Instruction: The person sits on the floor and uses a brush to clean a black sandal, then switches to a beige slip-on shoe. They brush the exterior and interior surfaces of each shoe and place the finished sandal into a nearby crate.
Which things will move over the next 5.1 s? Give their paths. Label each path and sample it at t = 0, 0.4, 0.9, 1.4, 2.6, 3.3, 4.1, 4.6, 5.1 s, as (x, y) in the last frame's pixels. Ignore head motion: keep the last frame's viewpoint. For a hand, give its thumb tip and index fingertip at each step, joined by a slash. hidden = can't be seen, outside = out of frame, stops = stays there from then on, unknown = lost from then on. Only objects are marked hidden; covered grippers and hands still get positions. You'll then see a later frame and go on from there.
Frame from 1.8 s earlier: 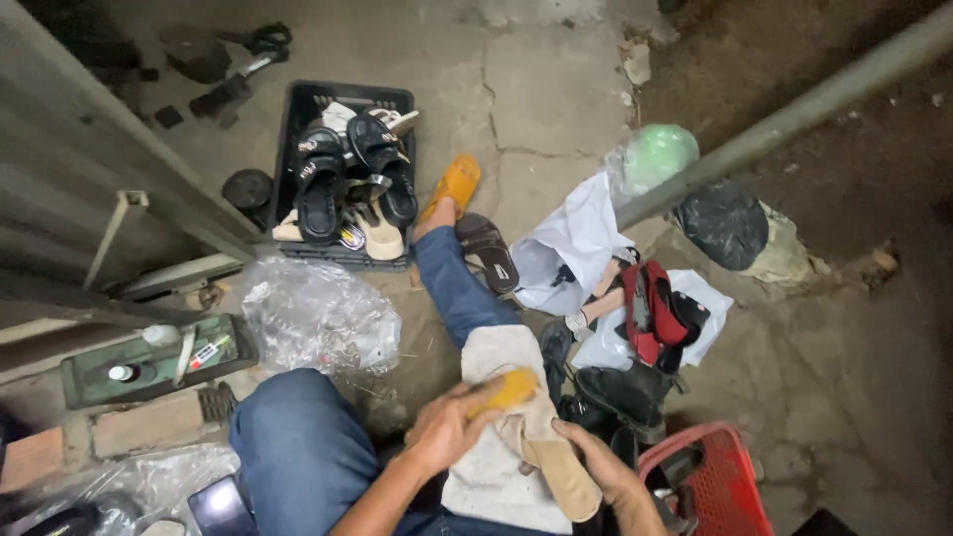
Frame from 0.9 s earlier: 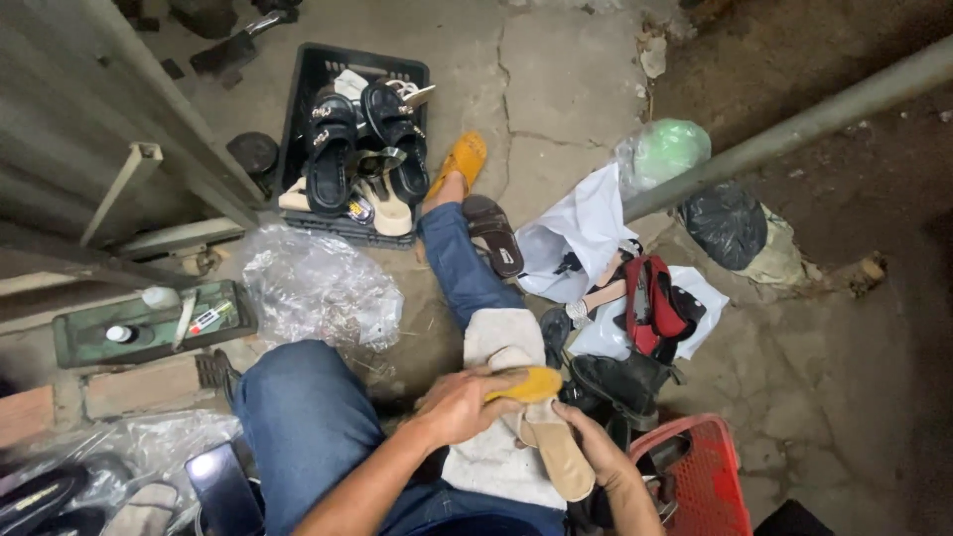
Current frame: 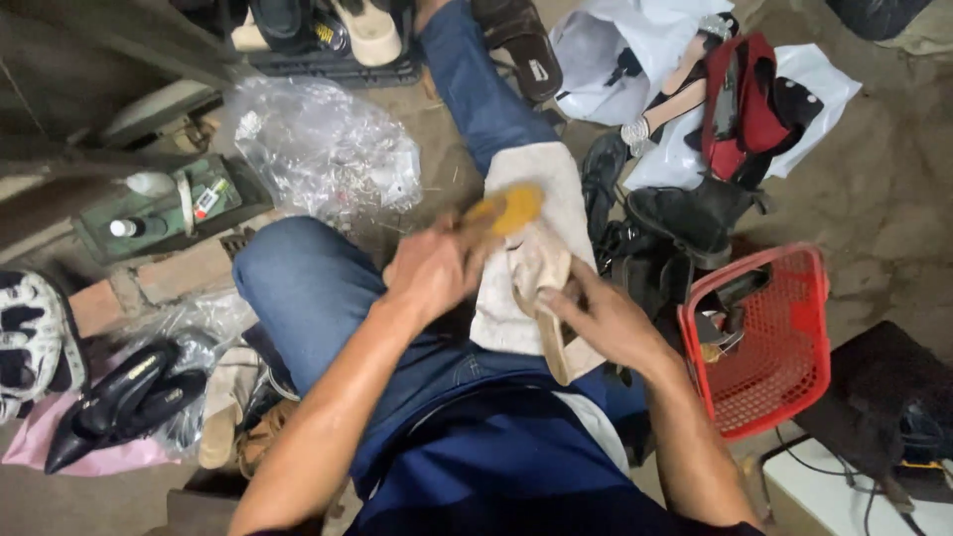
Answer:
yellow wooden shoe brush: (496, 214) (489, 236) (522, 331) (531, 320) (540, 244) (533, 238) (515, 211) (536, 282) (509, 266)
beige block-heel slip-on shoe: (545, 293) (538, 298) (536, 293) (536, 286) (572, 279) (592, 256) (583, 266) (578, 241) (547, 234)
left hand: (504, 249)/(508, 229) (479, 281)/(489, 255) (513, 349)/(524, 332) (512, 337)/(520, 323) (543, 286)/(547, 261) (537, 266)/(528, 231) (525, 249)/(517, 214) (523, 319)/(533, 273) (528, 281)/(513, 240)
right hand: (542, 293)/(555, 256) (533, 303)/(551, 259) (607, 282)/(567, 283) (628, 278)/(576, 273) (661, 260)/(595, 266) (649, 258)/(606, 272) (616, 282)/(570, 277) (606, 286)/(604, 252) (561, 290)/(576, 246)

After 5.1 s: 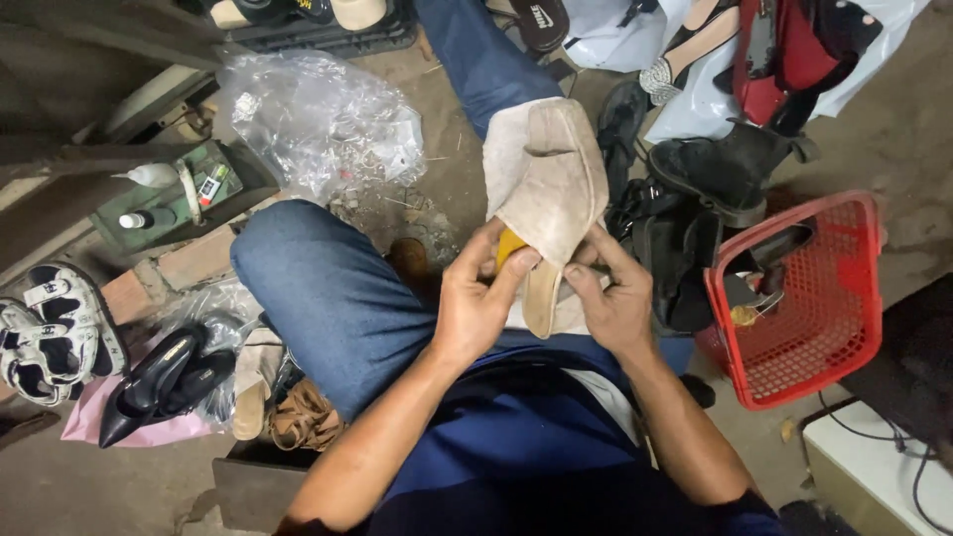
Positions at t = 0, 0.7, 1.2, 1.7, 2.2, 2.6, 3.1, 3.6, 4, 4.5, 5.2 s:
yellow wooden shoe brush: (511, 246) (567, 266) (516, 225) (547, 263) (525, 126) (516, 227) (533, 269) (453, 173) (522, 170) (465, 140) (554, 187)
beige block-heel slip-on shoe: (554, 208) (635, 136) (544, 175) (608, 130) (539, 185) (550, 166) (579, 149) (572, 226) (607, 227) (620, 205) (627, 187)
left hand: (531, 260)/(515, 217) (544, 304)/(547, 252) (510, 249)/(515, 205) (519, 303)/(522, 257) (507, 221)/(511, 192) (513, 253)/(515, 213) (505, 309)/(511, 259) (446, 216)/(439, 182) (503, 213)/(509, 176) (473, 188)/(463, 168) (550, 240)/(545, 195)
right hand: (571, 268)/(586, 219) (642, 204)/(652, 166) (571, 224)/(576, 187) (620, 184)/(619, 158) (548, 245)/(572, 199) (575, 218)/(586, 182) (622, 193)/(612, 171) (682, 214)/(590, 219) (701, 211)/(636, 203) (722, 215)/(652, 216) (737, 225)/(646, 219)

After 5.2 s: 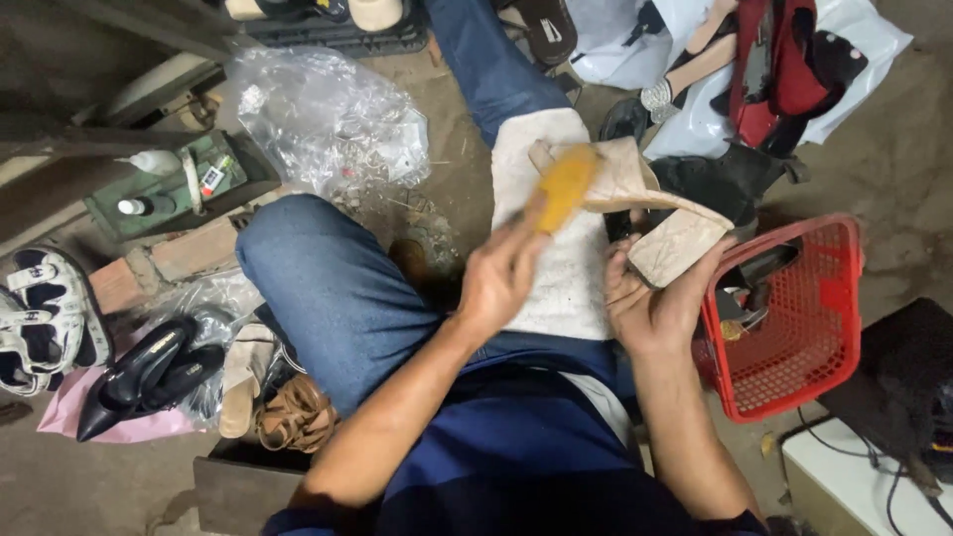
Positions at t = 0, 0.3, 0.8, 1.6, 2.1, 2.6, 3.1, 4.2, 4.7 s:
yellow wooden shoe brush: (560, 191) (460, 175) (402, 160) (416, 180) (412, 189) (370, 244) (382, 405) (348, 144) (545, 249)
beige block-heel slip-on shoe: (628, 194) (608, 213) (534, 225) (505, 234) (513, 241) (503, 370) outside (469, 309) (610, 99)
left hand: (554, 241)/(551, 198) (480, 209)/(467, 189) (458, 209)/(430, 194) (481, 251)/(442, 196) (477, 258)/(439, 204) (433, 336)/(391, 249) (427, 521)/(378, 355) (375, 231)/(340, 170) (514, 287)/(521, 243)
right hand: (733, 233)/(645, 226) (723, 257)/(640, 245) (632, 246)/(641, 206) (525, 250)/(523, 241) (551, 274)/(563, 249) (550, 404)/(552, 376) outside/(474, 502) (495, 377)/(491, 300) (602, 171)/(633, 141)

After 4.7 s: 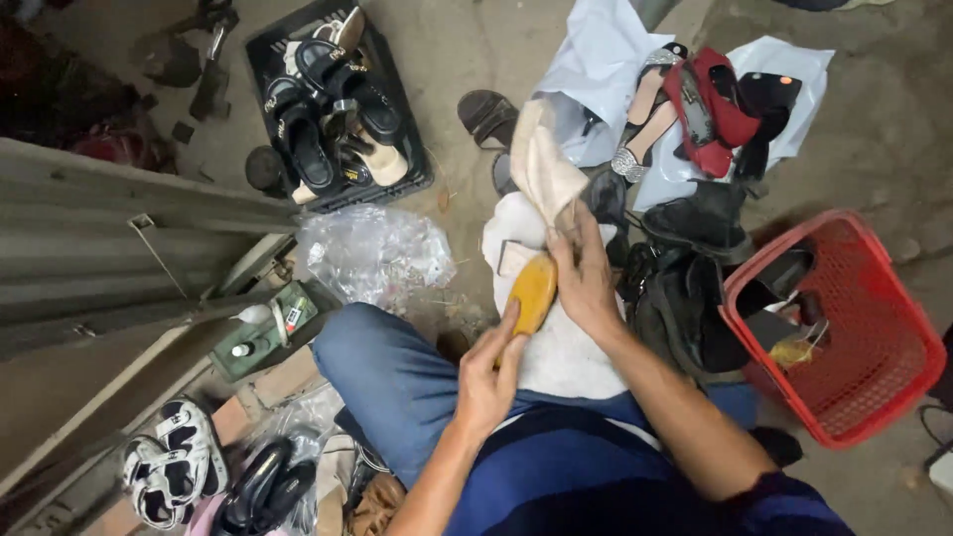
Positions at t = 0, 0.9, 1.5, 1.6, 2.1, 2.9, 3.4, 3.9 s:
yellow wooden shoe brush: (530, 296) (480, 243) (530, 230) (542, 250) (529, 231) (524, 240) (559, 268) (528, 255)
beige block-heel slip-on shoe: (545, 179) (590, 191) (599, 206) (604, 195) (636, 189) (674, 165) (568, 210) (534, 210)
left hand: (513, 332)/(510, 296) (476, 290)/(468, 258) (526, 277)/(533, 247) (530, 286)/(540, 255) (518, 266)/(517, 238) (520, 276)/(517, 246) (540, 310)/(545, 289) (503, 307)/(502, 273)
right hand: (553, 228)/(578, 201) (578, 257)/(639, 190) (587, 267)/(614, 209) (587, 260)/(602, 215) (603, 257)/(616, 222) (639, 240)/(637, 215) (588, 215)/(569, 233) (567, 226)/(542, 234)

